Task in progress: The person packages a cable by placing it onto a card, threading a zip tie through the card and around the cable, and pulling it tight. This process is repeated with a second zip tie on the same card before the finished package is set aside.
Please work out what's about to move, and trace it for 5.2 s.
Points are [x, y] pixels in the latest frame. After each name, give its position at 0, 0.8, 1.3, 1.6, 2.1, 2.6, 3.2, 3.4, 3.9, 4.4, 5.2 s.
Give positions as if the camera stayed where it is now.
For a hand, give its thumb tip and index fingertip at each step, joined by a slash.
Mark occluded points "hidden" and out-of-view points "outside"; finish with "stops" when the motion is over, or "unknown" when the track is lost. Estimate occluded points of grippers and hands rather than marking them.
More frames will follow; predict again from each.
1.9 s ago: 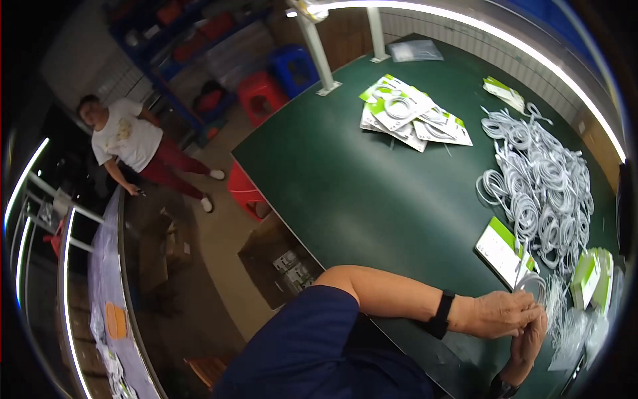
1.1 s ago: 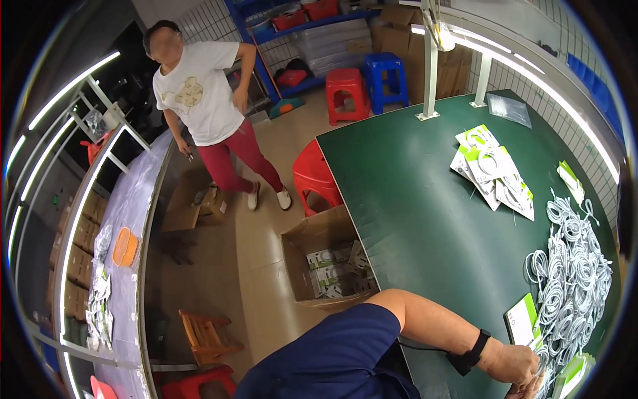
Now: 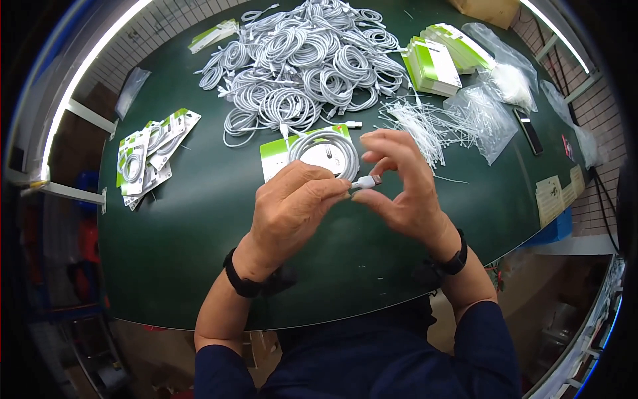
coiled white USB cable: [324, 160] [338, 180] [337, 184] [336, 188] [343, 167] [374, 131] [370, 133] [373, 131] [391, 121] [341, 158] [332, 177]
green and white packaging card: [304, 156] [304, 156] [304, 156] [304, 156] [304, 156] [311, 157] [314, 156] [315, 151] [331, 193] [325, 204] [322, 191]
left hand: [340, 193]/[343, 183] [342, 222]/[353, 214] [332, 232]/[343, 222] [328, 230]/[333, 227] [326, 208]/[324, 203] [310, 159]/[306, 130] [309, 187]/[305, 138] [308, 176]/[310, 144] [311, 204]/[317, 190] [324, 210]/[322, 202] [316, 219]/[330, 203]
right hand: [363, 174]/[370, 148] [356, 219]/[350, 193] [357, 227]/[357, 214] [363, 224]/[361, 220] [359, 202]/[354, 196] [376, 163]/[381, 153] [375, 163]/[379, 153] [378, 163]/[381, 152] [392, 157]/[401, 143] [344, 187]/[348, 177] [349, 216]/[344, 204]

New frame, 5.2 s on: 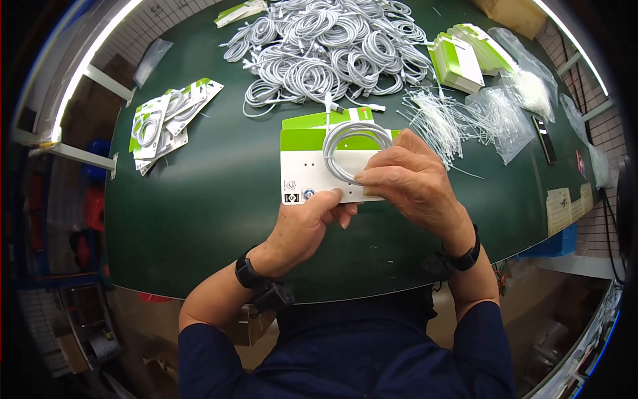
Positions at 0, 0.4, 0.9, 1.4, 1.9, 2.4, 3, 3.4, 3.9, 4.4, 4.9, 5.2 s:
coiled white USB cable: [357, 152] [360, 143] [354, 145] [355, 147] [357, 146] [348, 143] [322, 127] [325, 128] [294, 125] [290, 120] [289, 118] [298, 133]
green and white packaging card: [344, 166] [359, 149] [344, 148] [346, 149] [352, 148] [350, 146] [333, 133] [336, 132] [310, 133] [306, 125] [310, 121] [317, 137]
left hand: [335, 193]/[350, 179] [356, 175]/[366, 159] [350, 152]/[348, 142] [350, 152]/[350, 146] [354, 153]/[352, 147] [340, 147]/[340, 141] [317, 127]/[317, 124] [319, 129]/[314, 121] [290, 129]/[293, 132] [293, 126]/[290, 125] [298, 137]/[293, 125] [291, 134]/[298, 143]
right hand: [369, 193]/[367, 178] [370, 180]/[367, 164] [362, 190]/[358, 169] [361, 190]/[359, 170] [365, 183]/[362, 168] [361, 184]/[357, 163] [426, 142]/[431, 141] [425, 142]/[432, 140] [410, 138]/[410, 136] [418, 110]/[421, 109] [436, 91]/[436, 94] [436, 101]/[434, 89]

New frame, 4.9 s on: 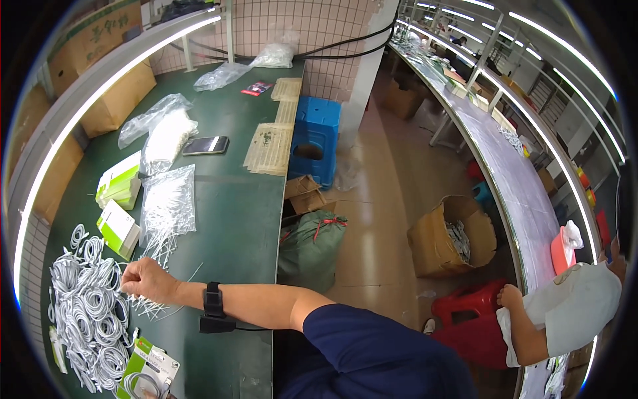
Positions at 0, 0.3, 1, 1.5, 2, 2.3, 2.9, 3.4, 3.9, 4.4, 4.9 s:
coiled white USB cable: [143, 387] [152, 391] [181, 390] [194, 395] [252, 391] outside outside outside [244, 398] [141, 382] [135, 371]
green and white packaging card: [148, 374] [157, 380] [175, 384] [182, 388] outside outside outside outside outside [140, 379] [134, 370]
white zip tie: hidden hidden [151, 320] [156, 334] [161, 356] [180, 377] [195, 386] [194, 386] [179, 385] hidden hidden
left hand: [158, 388]/[149, 386] [152, 397]/[160, 393] [183, 396]/[170, 390] [194, 397]/[174, 389] outside/[203, 397] outside outside outside outside/[202, 398] [147, 388]/[142, 383] [134, 379]/[133, 373]
right hand: [125, 289]/[128, 289] [130, 298]/[123, 291] [147, 326]/[139, 328] [148, 334]/[142, 339] [169, 372]/[163, 371] [196, 395]/[186, 395] outside [205, 398]/[197, 398] [194, 397]/[184, 396] [153, 366]/[140, 359] [175, 379]/[162, 373]

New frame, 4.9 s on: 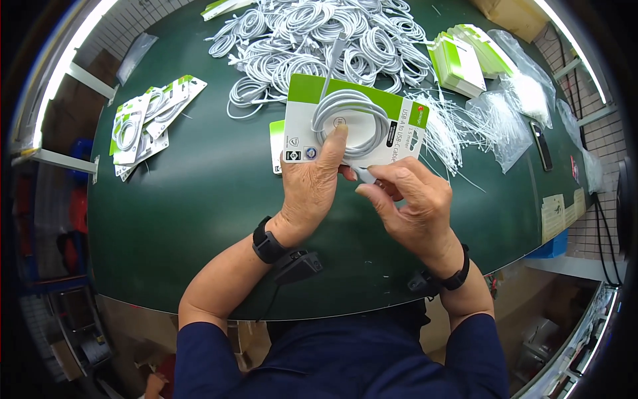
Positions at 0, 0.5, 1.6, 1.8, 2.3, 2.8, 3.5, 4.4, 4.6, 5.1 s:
coiled white USB cable: [351, 125] [357, 130] [354, 128] [355, 131] [367, 135] [367, 134] [365, 128] [376, 135] stops
green and white packaging card: [356, 125] [361, 131] [361, 129] [361, 131] [368, 137] [369, 135] [367, 126] [376, 134] stops
white zip tie: hidden hidden [349, 188] [355, 197] [363, 184] [363, 185] [367, 208] [391, 164] [399, 139] [375, 167]
left hand: [343, 126]/[342, 120] [351, 134]/[350, 128] [350, 136]/[348, 128] [349, 135]/[348, 128] [358, 145]/[357, 142] [355, 144]/[358, 141] [352, 132]/[352, 120] [363, 143]/[365, 135] [365, 146]/[368, 137] [366, 148]/[369, 141]
right hand: [365, 189]/[375, 173] [378, 176]/[383, 167] [347, 205]/[356, 205] [357, 195]/[358, 193] [371, 172]/[369, 168] [368, 174]/[369, 171] [364, 188]/[366, 186] [382, 170]/[396, 166] [385, 159]/[389, 154] [384, 174]/[373, 165]

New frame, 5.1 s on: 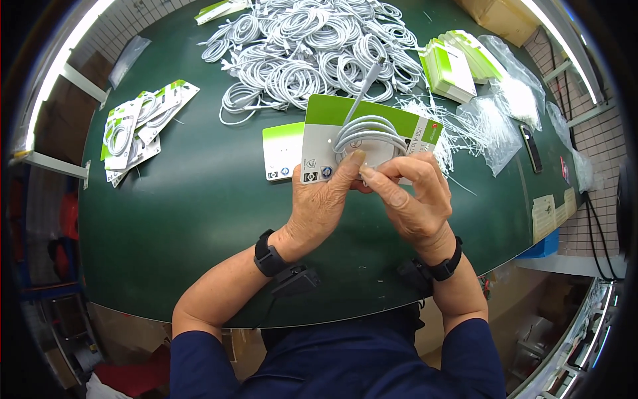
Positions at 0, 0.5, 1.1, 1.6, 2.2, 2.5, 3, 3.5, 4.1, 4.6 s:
coiled white USB cable: [370, 144] [371, 146] [375, 146] [379, 147] [387, 137] [394, 143] [360, 142] [386, 172] [391, 179] [378, 239]
green and white packaging card: [370, 142] [369, 142] [373, 143] [380, 141] [379, 133] [389, 138] [366, 139] [390, 167] [394, 172] [374, 208]
white zip tie: [369, 174] [369, 189] [372, 191] [397, 184] [421, 177] [436, 186] [357, 178] [364, 210] [376, 195] [389, 180]
left hand: [360, 155]/[363, 147] [360, 153]/[358, 143] [364, 156]/[364, 147] [378, 159]/[382, 148] [380, 149]/[385, 138] [382, 155]/[386, 145] [354, 148]/[355, 139] [375, 176]/[374, 158] [381, 183]/[379, 162] [376, 199]/[367, 192]
right hand: [377, 180]/[368, 172] [380, 195]/[374, 188] [381, 183]/[382, 180] [395, 173]/[387, 168] [400, 161]/[392, 155] [396, 169]/[388, 166] [455, 139]/[458, 131] [408, 202]/[398, 187] [400, 175]/[399, 154] [403, 155]/[409, 162]

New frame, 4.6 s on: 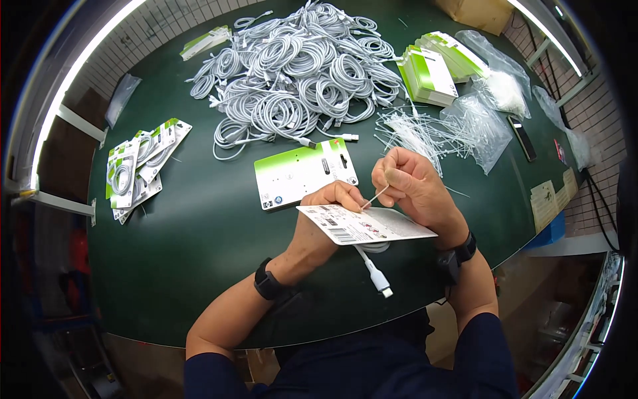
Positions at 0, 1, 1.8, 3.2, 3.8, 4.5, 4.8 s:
coiled white USB cable: [372, 253] [342, 175] [344, 206] [344, 206] [348, 207] [330, 202] [340, 213]
green and white packaging card: [365, 224] [353, 171] [357, 200] [346, 201] [352, 205] [346, 192] [351, 204]
white zip tie: hidden hidden hidden hidden hidden [397, 176] [390, 163]
left hand: [366, 216]/[357, 211] [342, 186]/[341, 169] [327, 200]/[347, 166] [323, 201]/[327, 198] [326, 203]/[330, 200] [314, 194]/[315, 189] [325, 203]/[328, 202]
right hand: [386, 170]/[393, 177] [388, 169]/[387, 152] [377, 189]/[368, 170] [361, 195]/[369, 189] [373, 191]/[376, 180] [404, 184]/[411, 180] [402, 175]/[407, 173]

